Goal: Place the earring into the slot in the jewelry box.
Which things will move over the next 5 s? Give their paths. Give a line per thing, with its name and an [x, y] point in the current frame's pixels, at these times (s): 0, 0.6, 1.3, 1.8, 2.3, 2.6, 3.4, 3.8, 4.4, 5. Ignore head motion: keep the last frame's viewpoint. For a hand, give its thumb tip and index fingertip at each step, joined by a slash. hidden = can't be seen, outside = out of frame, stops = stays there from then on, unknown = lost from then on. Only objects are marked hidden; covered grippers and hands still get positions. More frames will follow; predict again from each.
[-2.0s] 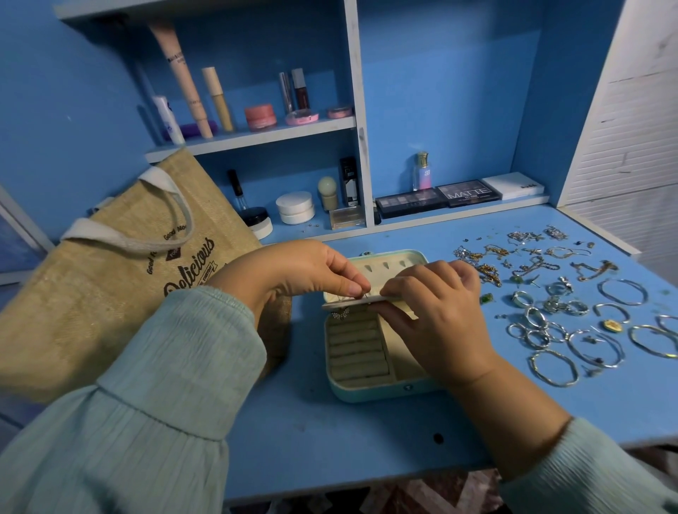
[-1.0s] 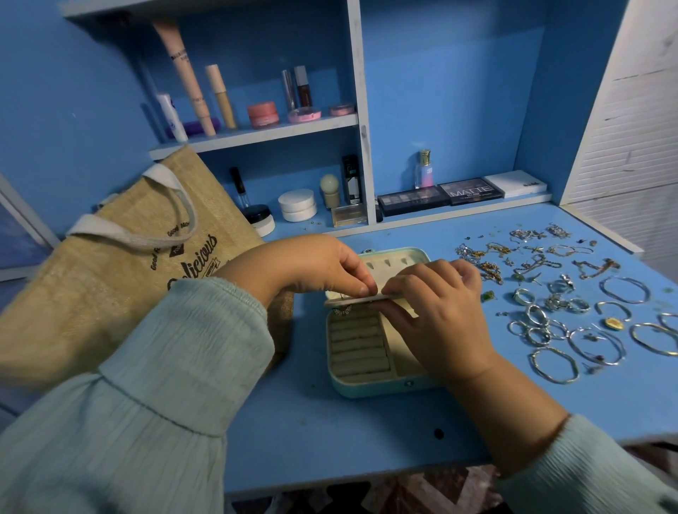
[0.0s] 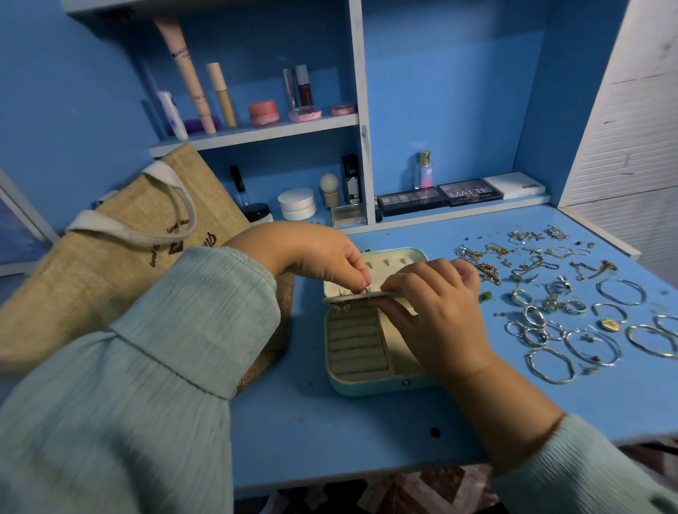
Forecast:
cream earring panel of jewelry box: [379, 295] [378, 296] [377, 295] [378, 295] [374, 290] [372, 292] [362, 295] [361, 294] [373, 285] [394, 285]
left hand: [368, 284]/[374, 287] [373, 290]/[378, 297] [371, 285]/[377, 289] [374, 284]/[381, 289] [341, 285]/[349, 287] [343, 285]/[345, 287] [338, 280]/[343, 288] [341, 283]/[345, 289] [350, 283]/[355, 273] [379, 284]/[381, 267]
right hand: [375, 285]/[388, 281] [377, 285]/[390, 283] [377, 284]/[389, 281] [376, 283]/[390, 282] [370, 289]/[373, 277] [368, 299]/[372, 284] [343, 288]/[359, 288] [341, 288]/[359, 285] [347, 288]/[360, 277] [430, 273]/[427, 271]

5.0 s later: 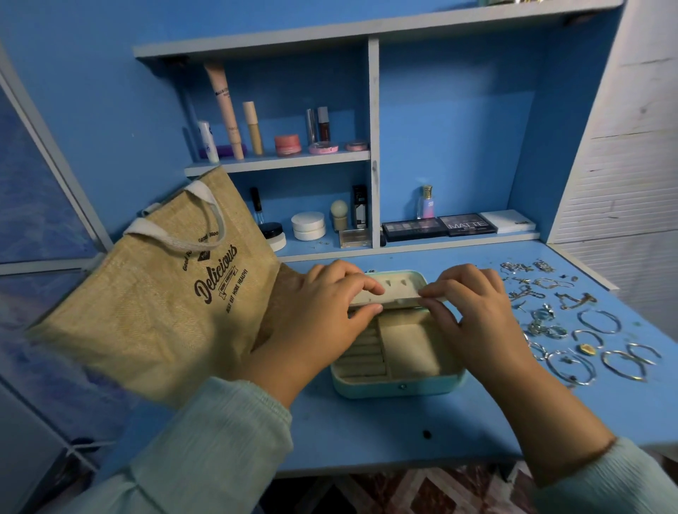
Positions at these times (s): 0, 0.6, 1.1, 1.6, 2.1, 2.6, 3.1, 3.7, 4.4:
cream earring panel of jewelry box: [394, 302] [423, 310] [367, 327] stops
round gold earring: [587, 349] [587, 349] [587, 349] [587, 349] [587, 349] [593, 348] [582, 333] [574, 322] [591, 312]
left hand: [382, 297]/[385, 283] [421, 309]/[426, 305] [501, 319]/[497, 322] [562, 348]/[559, 322] [597, 338]/[600, 322] [596, 326]/[590, 335] [582, 316]/[580, 318] [573, 315]/[577, 307] [584, 309]/[599, 299]
right hand: [426, 290]/[425, 289] [446, 312]/[445, 308] [550, 327]/[552, 337] [619, 370]/[601, 347] [632, 380]/[627, 369] [677, 359]/[657, 347] [661, 333]/[640, 328] [645, 331]/[635, 335] [657, 323]/[652, 329]

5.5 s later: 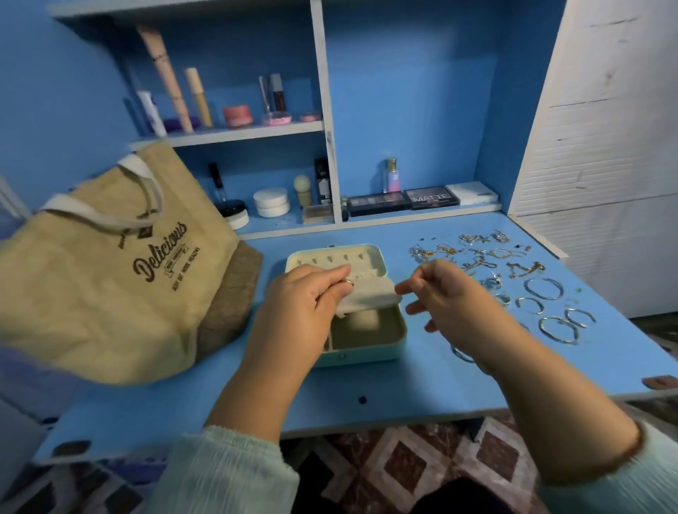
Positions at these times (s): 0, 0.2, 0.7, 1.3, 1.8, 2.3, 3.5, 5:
cream earring panel of jewelry box: [362, 295] [354, 288] [334, 265] [344, 261] [348, 264] [345, 272] [327, 299] [321, 298]
round gold earring: [349, 282] [334, 288] [326, 287] [332, 269] [332, 266] [332, 272] hidden hidden
left hand: [347, 279]/[348, 257] [334, 286]/[334, 258] [322, 284]/[324, 276] [327, 278]/[328, 272] [325, 273]/[324, 267] [327, 282]/[315, 253] [327, 303]/[316, 308] [325, 305]/[314, 311]
right hand: [413, 274]/[408, 288] [412, 272]/[407, 284] [393, 242]/[390, 255] [390, 243]/[386, 251] [392, 246]/[388, 254] [392, 246]/[387, 256] [334, 289]/[330, 295] [337, 296]/[333, 299]

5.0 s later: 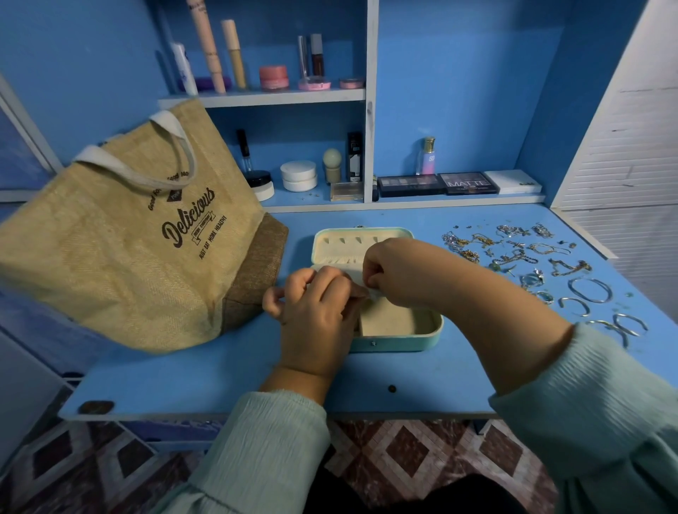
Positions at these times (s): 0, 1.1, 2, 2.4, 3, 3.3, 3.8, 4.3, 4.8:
cream earring panel of jewelry box: [356, 280] [382, 280] [328, 277] stops
greenish gold stud earring: hidden hidden [474, 279] [468, 280] [460, 282] [466, 284] [547, 277] [562, 279] [561, 278]
left hand: [360, 287]/[348, 292] [353, 290]/[361, 285] [443, 287]/[432, 289] [480, 274]/[456, 271] [468, 281]/[471, 279] [474, 277]/[473, 275] [556, 275]/[553, 275] [573, 282]/[571, 280] [575, 277]/[573, 274]
right hand: [372, 279]/[366, 282] [421, 285]/[415, 285] [503, 299]/[499, 303] [547, 298]/[538, 297] [570, 322]/[555, 318] [573, 323]/[560, 317] outside/[654, 304] [633, 300]/[628, 302] [655, 298]/[652, 307]

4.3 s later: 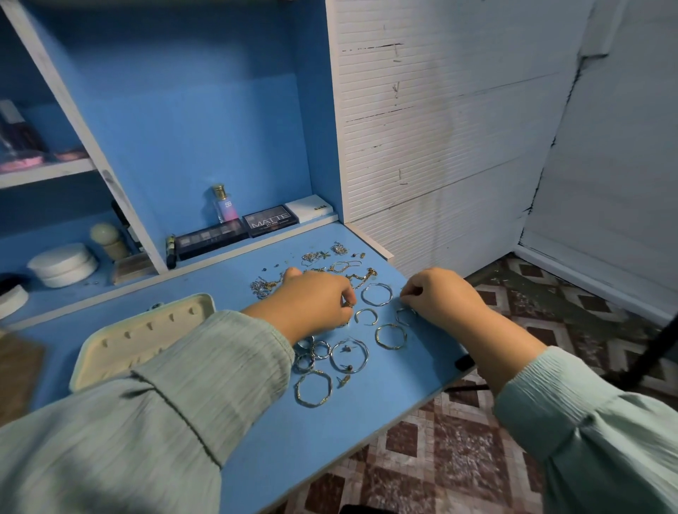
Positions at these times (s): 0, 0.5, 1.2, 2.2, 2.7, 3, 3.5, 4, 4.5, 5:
cream earring panel of jewelry box: [55, 425] [55, 425] [55, 425] [123, 361] [133, 341] [148, 338] [165, 334] [166, 339] [169, 361] [165, 373]
greenish gold stud earring: [345, 300] [342, 300] [259, 343] [115, 420] [138, 368] [145, 352] [148, 349] [141, 350] [136, 392] [151, 404]
left hand: [354, 299]/[356, 296] [351, 296]/[353, 291] [276, 349]/[263, 337] [126, 413]/[115, 385] [138, 364]/[142, 362] [146, 351]/[141, 350] [144, 348]/[142, 346] [150, 348]/[110, 355] [137, 380]/[132, 384] [148, 396]/[139, 408]
right hand: [404, 294]/[403, 295] [411, 290]/[414, 297] [275, 333]/[274, 342] [192, 327]/[190, 341] [177, 326]/[170, 341] [180, 327]/[175, 337] [182, 327]/[175, 339] [190, 320]/[181, 330] [172, 336]/[161, 345] [159, 366]/[143, 376]

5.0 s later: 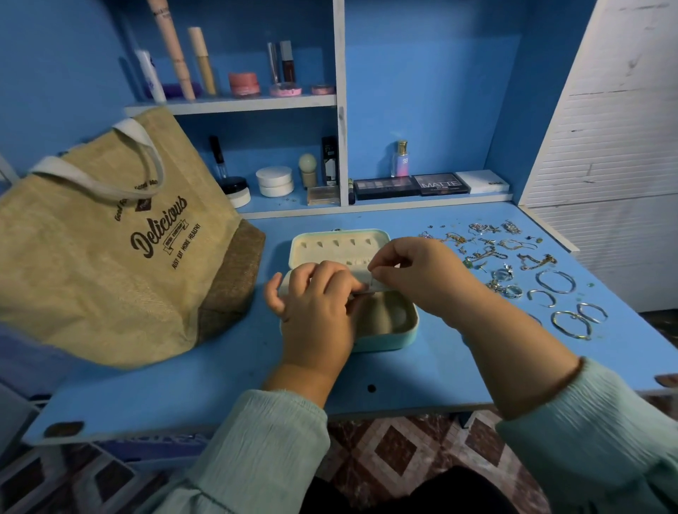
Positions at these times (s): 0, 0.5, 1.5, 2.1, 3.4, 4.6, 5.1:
cream earring panel of jewelry box: [360, 278] [359, 280] [360, 281] [357, 281] [356, 278] [383, 297] [383, 297]
left hand: [353, 288]/[353, 293] [357, 288]/[355, 294] [355, 289]/[352, 300] [360, 286]/[351, 300] [359, 289]/[353, 298] [441, 269]/[427, 266] [456, 240]/[454, 239]
right hand: [375, 266]/[368, 269] [369, 275]/[365, 276] [372, 279]/[368, 286] [369, 277]/[365, 282] [376, 277]/[363, 286] [500, 258]/[493, 260] [486, 261]/[472, 257]

